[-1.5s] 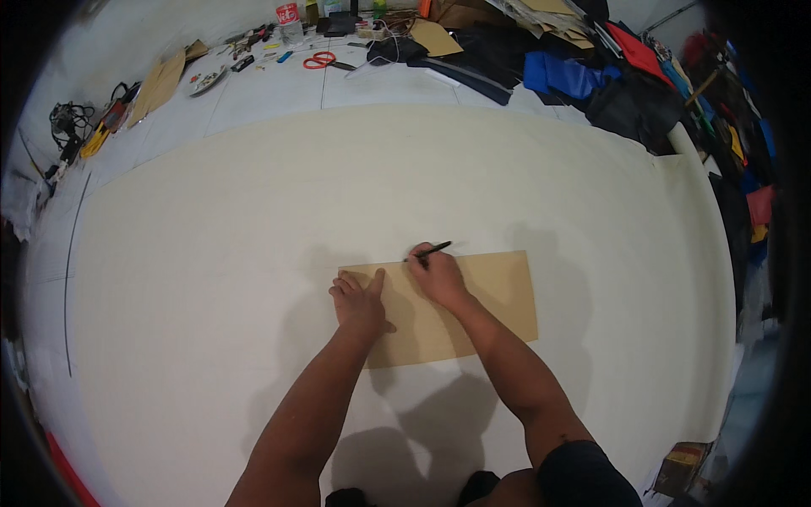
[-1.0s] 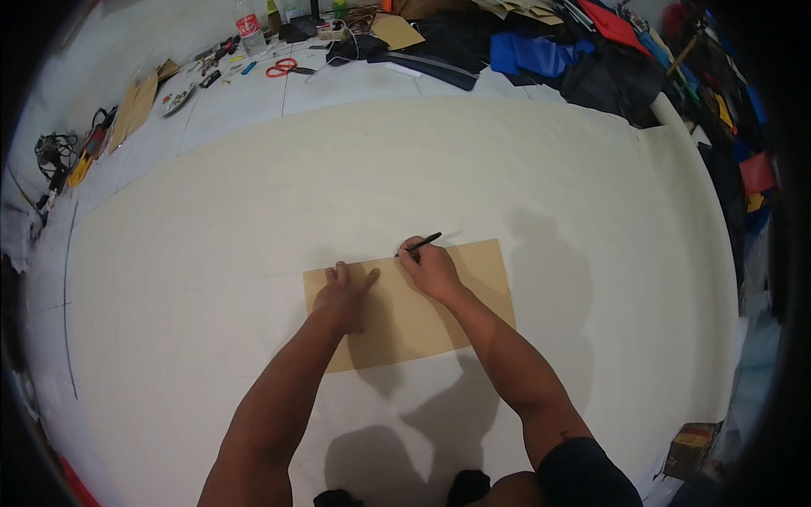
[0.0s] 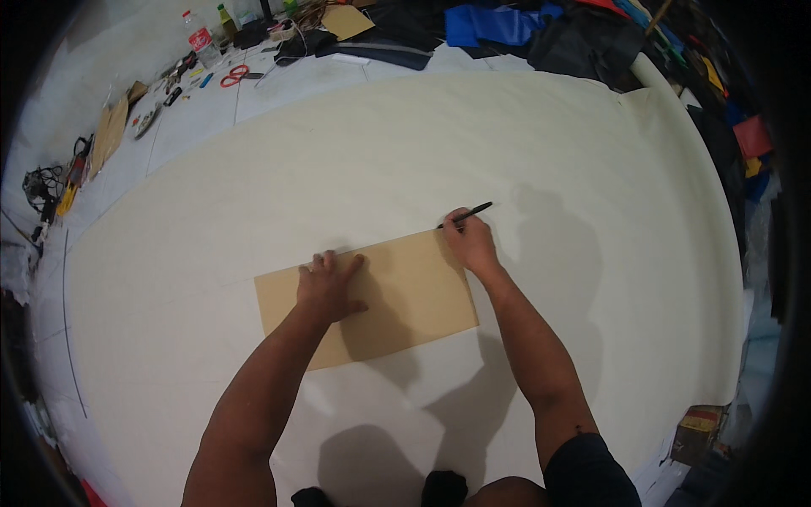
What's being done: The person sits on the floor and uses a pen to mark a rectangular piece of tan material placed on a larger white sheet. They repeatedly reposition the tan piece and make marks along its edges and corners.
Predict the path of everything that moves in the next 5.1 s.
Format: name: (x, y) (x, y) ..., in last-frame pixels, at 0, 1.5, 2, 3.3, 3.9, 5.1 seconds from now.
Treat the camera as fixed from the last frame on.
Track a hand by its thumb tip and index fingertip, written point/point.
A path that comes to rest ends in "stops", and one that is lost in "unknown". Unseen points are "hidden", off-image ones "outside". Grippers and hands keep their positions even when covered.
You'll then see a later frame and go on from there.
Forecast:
black pen: (465, 215) (459, 249) (464, 266) (480, 276) (470, 263) (494, 261)
left hand: (362, 311)/(360, 259) (411, 311)/(432, 253) (437, 308)/(428, 244) (439, 309)/(432, 246) (436, 305)/(419, 247) (293, 327)/(293, 287)
right hand: (446, 222)/(448, 222) (451, 242)/(452, 234) (458, 264)/(460, 254) (468, 287)/(476, 284) (471, 256)/(476, 245) (476, 268)/(491, 253)

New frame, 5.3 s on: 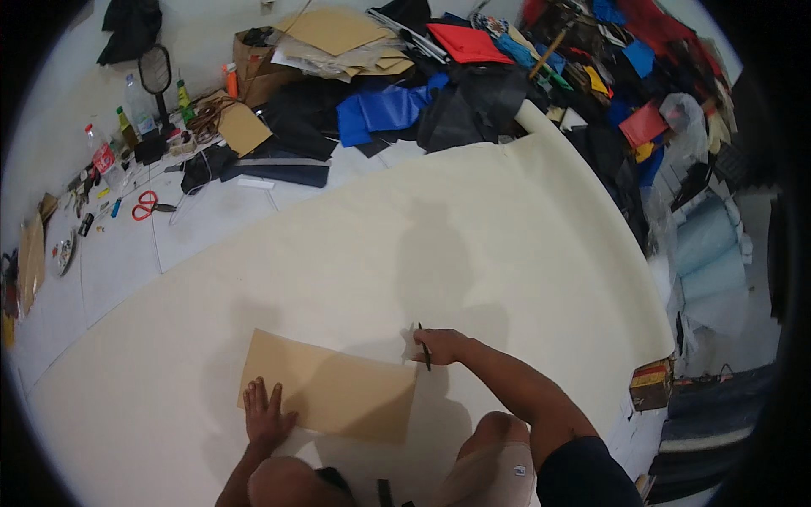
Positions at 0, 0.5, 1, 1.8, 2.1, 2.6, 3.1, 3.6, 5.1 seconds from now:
tan rectangular template: (327, 389) (320, 382) (310, 359) (293, 347) stops
black pen: (424, 347) (432, 332) (395, 339) (399, 324) stops
left hand: (296, 418)/(279, 388) (294, 414)/(274, 386) (256, 410)/(241, 385) (241, 403)/(223, 376) (242, 406)/(224, 377) (245, 410)/(228, 380) (249, 415)/(231, 380) (250, 414)/(231, 379) (245, 418)/(225, 383)
right hand: (416, 360)/(423, 344) (420, 340)/(423, 325) (385, 342)/(381, 327) (386, 335)/(385, 310) (388, 337)/(386, 310) (391, 336)/(389, 311) (394, 332)/(392, 308) (397, 329)/(394, 306) (390, 331)/(389, 306)

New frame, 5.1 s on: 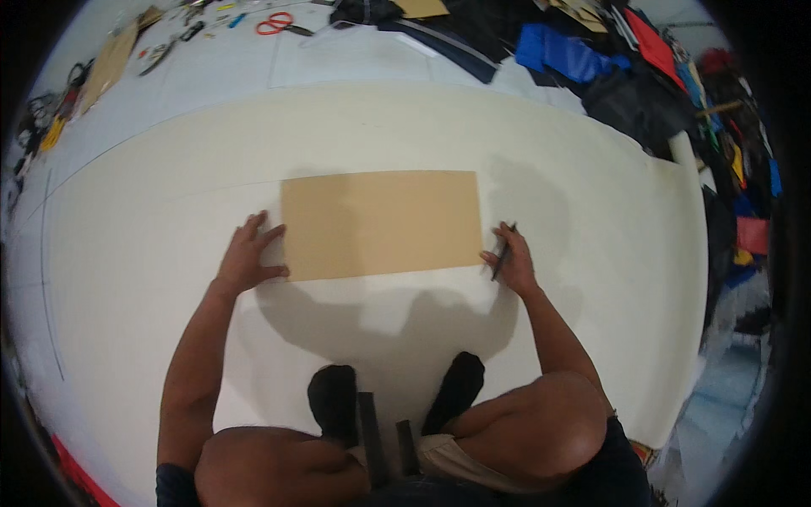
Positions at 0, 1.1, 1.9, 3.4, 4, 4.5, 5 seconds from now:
black pen: (504, 252) (505, 254) (495, 261) (312, 170) (386, 172) (433, 172) (435, 175)
left hand: (284, 276)/(282, 228) (284, 273)/(284, 226) (289, 272)/(293, 214) (331, 251)/(320, 199) (329, 249)/(331, 193) (328, 241)/(343, 196) (370, 245)/(367, 200)
right hand: (486, 257)/(499, 231) (487, 258)/(500, 234) (491, 260)/(480, 244) (299, 180)/(299, 177) (365, 178)/(368, 175) (412, 176)/(413, 173) (416, 177)/(418, 177)

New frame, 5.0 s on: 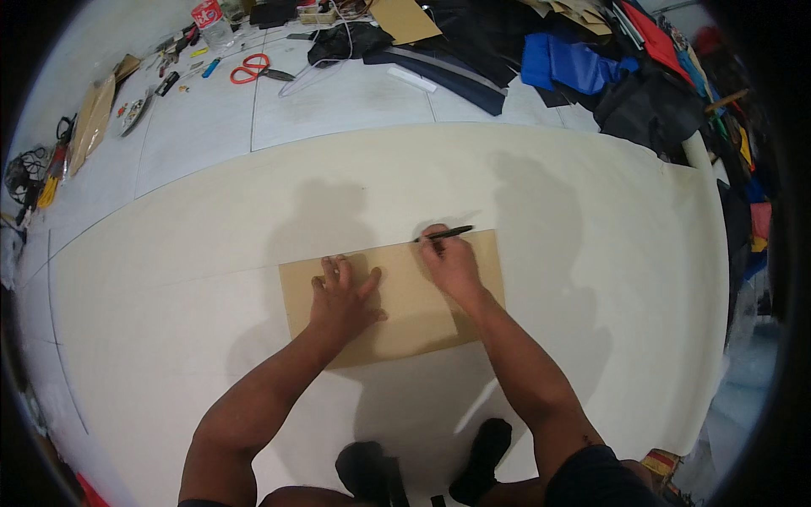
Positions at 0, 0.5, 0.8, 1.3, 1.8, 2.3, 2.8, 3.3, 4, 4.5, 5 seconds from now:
tan rectangular template: (394, 300) (394, 300) (394, 300) (394, 300) (394, 300) (394, 300) (394, 300) (394, 300) (394, 300) (361, 296) (333, 221)
black pen: (445, 234) (470, 231) (504, 226) (504, 229) (514, 231) (508, 299) (516, 351) (516, 349) (497, 228) (595, 293) (565, 303)
left hand: (383, 320)/(373, 270) (381, 318)/(403, 265) (390, 305)/(412, 263) (440, 305)/(451, 252) (447, 290)/(471, 255) (471, 315)/(473, 259) unknown
right hand: (424, 241)/(426, 238) (454, 236)/(455, 235) (483, 230)/(484, 229) (489, 231)/(490, 228) (495, 235)/(494, 229) (498, 291)/(499, 276) (506, 340)/(503, 326) (509, 348)/(506, 334) (493, 247)/(499, 244) (598, 293)/(599, 283) (547, 294)/(548, 283)

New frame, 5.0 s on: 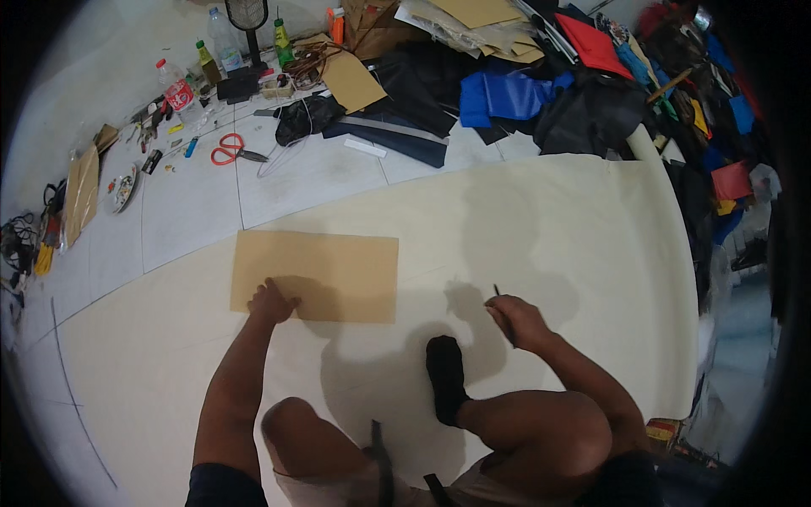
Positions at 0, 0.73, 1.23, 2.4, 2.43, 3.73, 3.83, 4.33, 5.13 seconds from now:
tan rectangular template: (314, 276) (360, 268) (350, 254) stops
black pen: (506, 317) (447, 272) (450, 259) (453, 257) (453, 254) (462, 257) (462, 257) (455, 265) (455, 256)
left hand: (297, 300)/(263, 278) (349, 306)/(314, 292) (338, 301)/(305, 291) (339, 308)/(302, 295) (338, 310)/(299, 297) (333, 305)/(294, 292) (335, 305)/(294, 292) (341, 303)/(303, 280) (323, 277)/(285, 248)
right hand: (489, 313)/(489, 304) (434, 272)/(436, 251) (434, 259)/(436, 236) (436, 255)/(441, 233) (438, 252)/(444, 231) unknown

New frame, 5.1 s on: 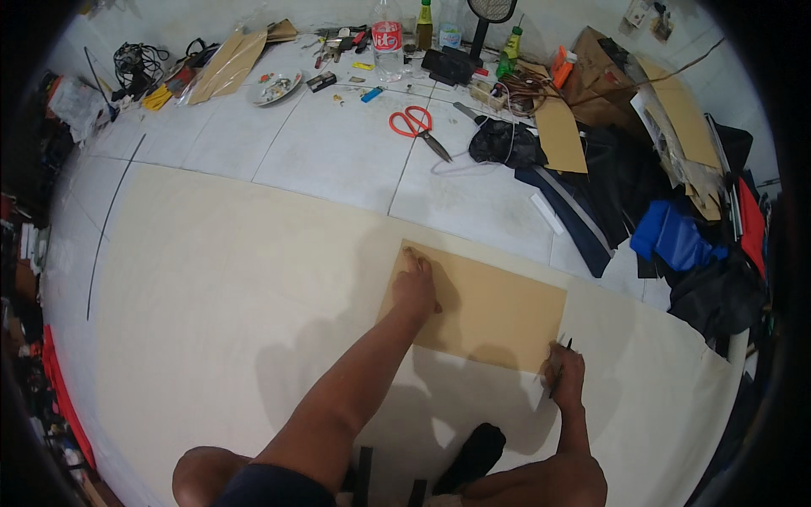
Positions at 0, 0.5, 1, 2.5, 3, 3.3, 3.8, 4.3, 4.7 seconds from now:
black pen: (560, 369) (461, 247) (434, 241) (514, 276) (570, 288) (570, 290) (548, 332) (546, 337) (584, 317)
left hand: (438, 311)/(421, 259) (438, 314)/(422, 260) (436, 312)/(420, 256) (425, 313)/(424, 255) (420, 308)/(419, 250) (416, 308)/(418, 250) (414, 310)/(415, 250) (536, 334)/(541, 310) (538, 347)/(544, 308)
right hand: (553, 366)/(555, 349) (439, 244)/(439, 239) (417, 243)/(418, 239) (500, 271)/(500, 273) (556, 284)/(555, 286) (559, 284)/(558, 284) (542, 326)/(550, 313) (540, 332)/(546, 319) (572, 307)/(572, 295)

